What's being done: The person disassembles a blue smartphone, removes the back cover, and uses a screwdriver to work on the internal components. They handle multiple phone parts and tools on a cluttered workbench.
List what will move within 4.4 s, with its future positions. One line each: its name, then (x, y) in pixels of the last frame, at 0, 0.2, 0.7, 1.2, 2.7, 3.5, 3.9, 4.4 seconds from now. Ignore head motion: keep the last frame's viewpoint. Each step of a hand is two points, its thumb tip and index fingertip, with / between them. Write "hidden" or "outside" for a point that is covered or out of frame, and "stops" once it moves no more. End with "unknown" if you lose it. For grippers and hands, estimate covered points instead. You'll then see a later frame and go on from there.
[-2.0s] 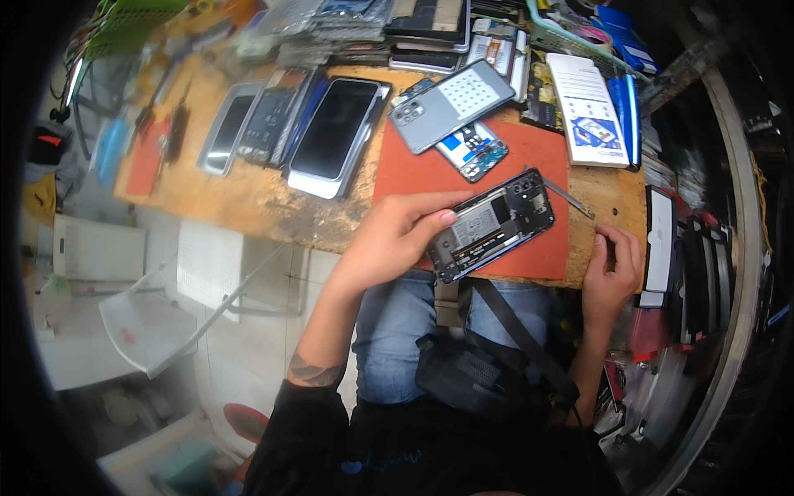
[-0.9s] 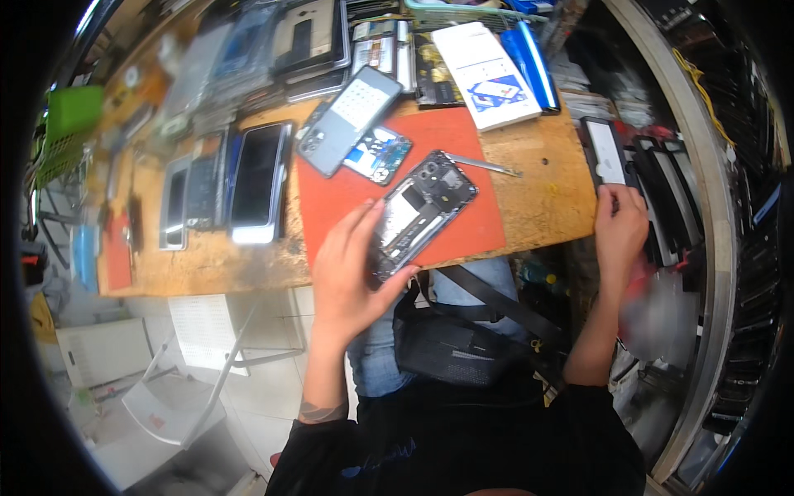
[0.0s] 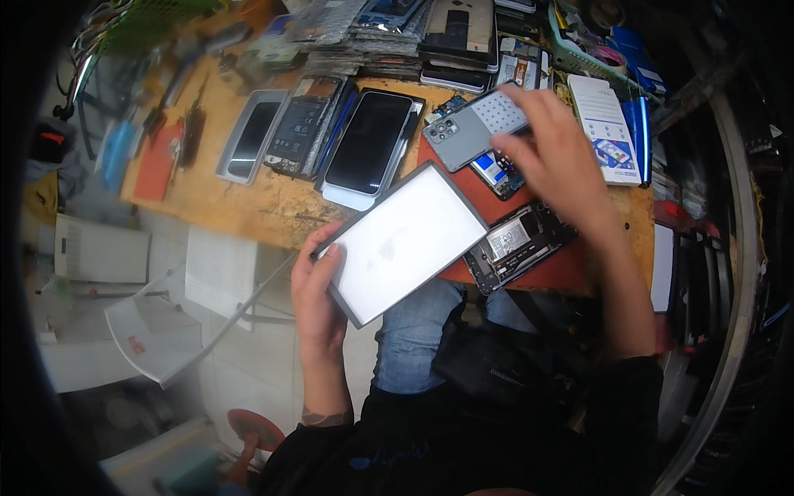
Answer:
blue phone back cover with gray inner side: (479, 126) (474, 126) (459, 130) (498, 96) (406, 264) (479, 189) stops
phone chassis with circuit boards and blue sticker: (486, 159) (486, 159) (486, 159) (486, 159) (480, 145) (494, 116) (438, 127) (462, 95)
white rectangular panel with dark border: (399, 244) (398, 228) (401, 224) (402, 226) (388, 264) (460, 201) stops
left hand: (335, 242)/(342, 220) (333, 239)/(337, 217) (335, 235)/(336, 212) (351, 235)/(354, 212) (361, 290)/(346, 246) (437, 239)/(405, 201) (361, 211)/(346, 196) (366, 195)/(345, 187)
right hand: (494, 150)/(507, 108) (501, 127)/(527, 93) (495, 113)/(516, 93) (533, 60)/(533, 65) (500, 144)/(502, 135) (522, 124)/(511, 109) (462, 124)/(452, 100) (489, 95)/(475, 86)

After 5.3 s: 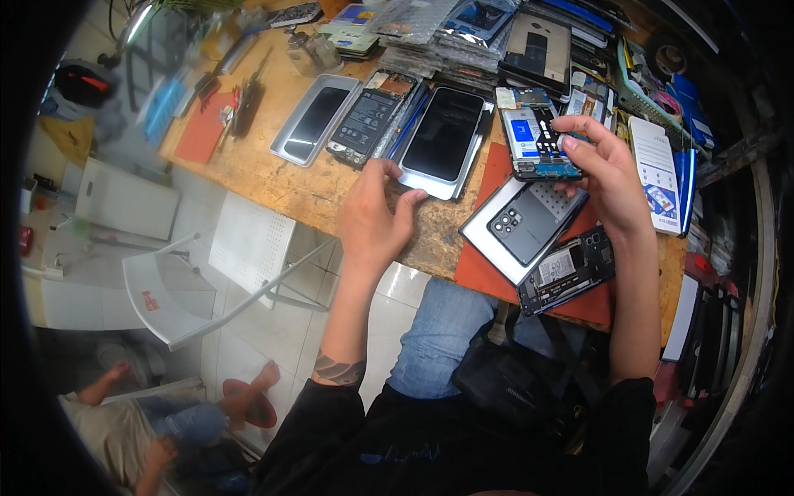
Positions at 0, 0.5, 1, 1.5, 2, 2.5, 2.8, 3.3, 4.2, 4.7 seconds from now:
phone chassis with circuit boards and blue sticker: (537, 134) (536, 133) (531, 135) (539, 109) (580, 119) (598, 140) stops
black-screen phone with pale blue frame: (443, 134) (432, 131) (431, 129) stops
left hand: (420, 193)/(393, 177) (417, 188)/(393, 174) (406, 179)/(386, 151) (410, 184)/(384, 146) (399, 183)/(383, 157) (535, 320)/(535, 299) (537, 314)/(538, 298) (535, 313)/(542, 293) (531, 315)/(535, 282) (492, 281)/(486, 236)
right hand: (564, 138)/(551, 128) (564, 139)/(551, 130) (557, 142)/(545, 132) (561, 141)/(572, 91) (603, 139)/(595, 112) (620, 155)/(608, 129) stops

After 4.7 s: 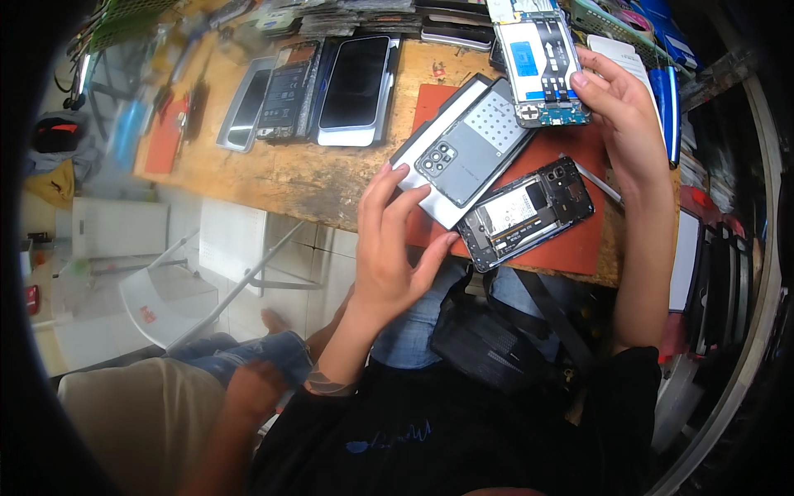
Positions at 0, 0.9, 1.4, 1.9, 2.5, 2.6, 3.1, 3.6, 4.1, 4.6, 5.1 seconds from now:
blue phone back cover with gray inner side: (476, 143) (486, 137) (487, 142) (369, 125) (346, 121) (349, 118) (362, 111) (370, 117) (375, 128) (378, 129) (362, 145)
phone chassis with circuit boards and blue sticker: (538, 62) (570, 44) (578, 44) (529, 94) (515, 120) (506, 123) (487, 138) (474, 129) (470, 128) (470, 130) (463, 137)
left hand: (446, 236)/(423, 187) (483, 163)/(468, 101) (487, 131)/(471, 87) (369, 143)/(353, 131) (329, 145)/(329, 145) (327, 143)/(332, 143) (332, 144)/(345, 135) (346, 144)/(357, 122) (347, 153)/(357, 126) (344, 150)/(359, 129) (315, 173)/(331, 143)
right hand: (572, 73)/(554, 54) (600, 63)/(586, 44) (610, 66)/(596, 48) (568, 103)/(544, 59) (546, 110)/(528, 112) (528, 112)/(515, 117) (497, 143)/(492, 133) (493, 168)/(482, 128) (486, 164)/(480, 124) (487, 164)/(488, 142) (483, 167)/(483, 149)

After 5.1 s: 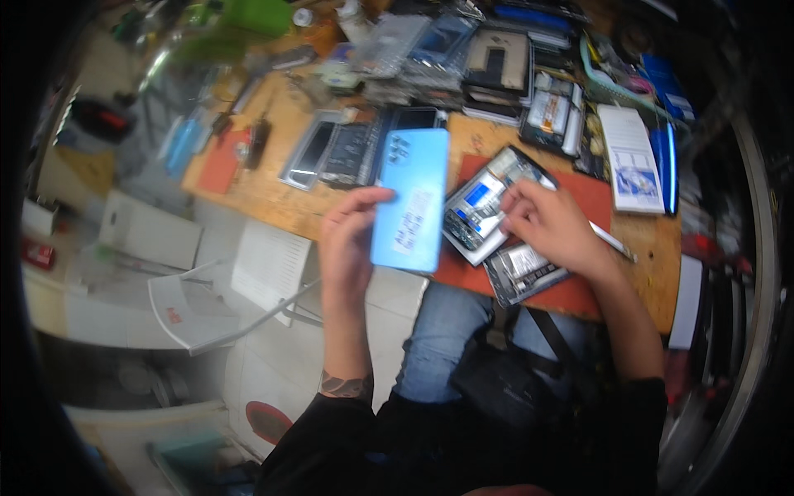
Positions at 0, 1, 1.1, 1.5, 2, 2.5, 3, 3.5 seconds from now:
blue phone back cover with gray inner side: (411, 200) (439, 174) (446, 178) (418, 182) (474, 266) (482, 278) (467, 209) (449, 230)
phone chassis with circuit boards and blue sticker: (494, 198) (492, 200) (492, 200) (492, 200) (482, 197) (471, 185) (529, 108) (536, 132)
black-screen phone with pale blue frame: (413, 124) (413, 124) (413, 124) (413, 124) (413, 124) (413, 124) (413, 124) (410, 140)
left hand: (371, 217)/(387, 195) (422, 183)/(414, 149) (431, 192)/(430, 158) (400, 197)/(398, 169) (440, 251)/(437, 249) (454, 263)/(454, 258) (467, 221)/(470, 207) (425, 174)/(408, 148)
right hand: (509, 224)/(509, 209) (488, 297)/(490, 270) (495, 298)/(492, 271) (529, 252)/(529, 226) (505, 229)/(500, 191) (495, 197)/(485, 184) (565, 122)/(548, 100) (577, 142)/(562, 124)

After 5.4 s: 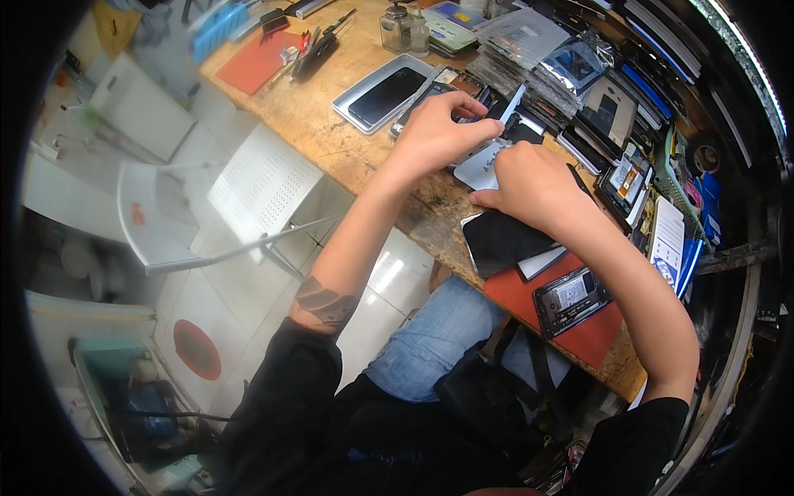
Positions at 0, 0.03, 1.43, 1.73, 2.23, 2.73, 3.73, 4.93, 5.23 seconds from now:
black-screen phone with pale blue frame: (496, 117) (497, 116) (485, 111) (486, 111) (503, 115) (502, 113) (507, 139) hidden hidden
glossy black film sheet: (511, 238) (511, 238) (533, 222) (527, 222) (535, 238) (534, 244) (562, 223) (503, 139) (480, 139)
left hand: (496, 129)/(479, 118) (496, 129)/(479, 118) (484, 101)/(475, 106) (488, 101)/(476, 106) (502, 121)/(478, 107) (501, 119)/(478, 110) (508, 174)/(497, 136) (483, 128)/(473, 109) (463, 120)/(458, 106)
right hand: (483, 201)/(508, 181) (483, 200)/(506, 182) (500, 158)/(508, 162) (505, 168)/(519, 168) (510, 185)/(529, 186) (517, 188)/(524, 182) (547, 174)/(555, 186) (547, 146)/(545, 144) (676, 280)/(670, 269)

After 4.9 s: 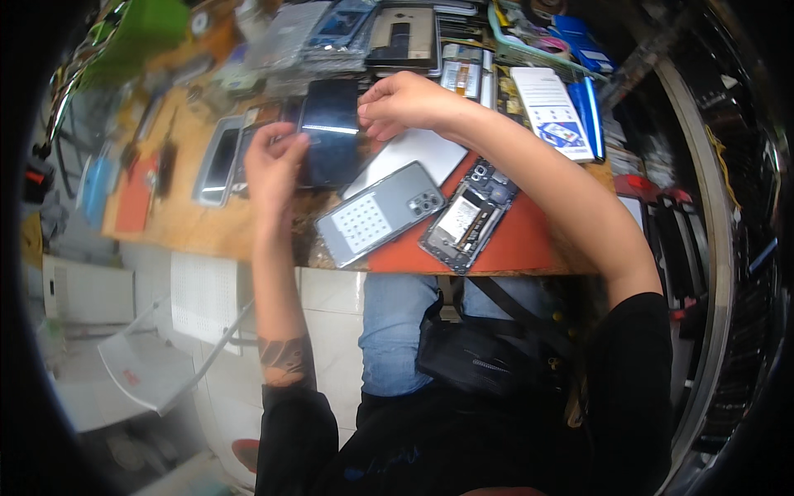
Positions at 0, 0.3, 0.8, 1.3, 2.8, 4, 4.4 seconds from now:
blue phone back cover with gray inner side: (381, 213) (381, 213) (381, 213) (386, 202) (407, 169) (398, 167) (398, 167)
white and blue screen protector box: (552, 114) (552, 114) (552, 114) (546, 111) (600, 176) (578, 198) (578, 198)
small screwdriver: hidden hidden hidden hidden (558, 132) (564, 131) (512, 218)
left hand: (304, 138)/(290, 128) (292, 142)/(282, 133) (343, 200)/(325, 171) (401, 241)/(380, 184) (407, 226)/(388, 183) (450, 273)/(429, 206) (446, 269)/(430, 209)
right hand: (361, 113)/(366, 110) (575, 136)/(564, 129) (612, 249)/(608, 252) (537, 157)/(556, 122) (550, 149)/(565, 147) (571, 121)/(574, 115) (520, 199)/(525, 194)

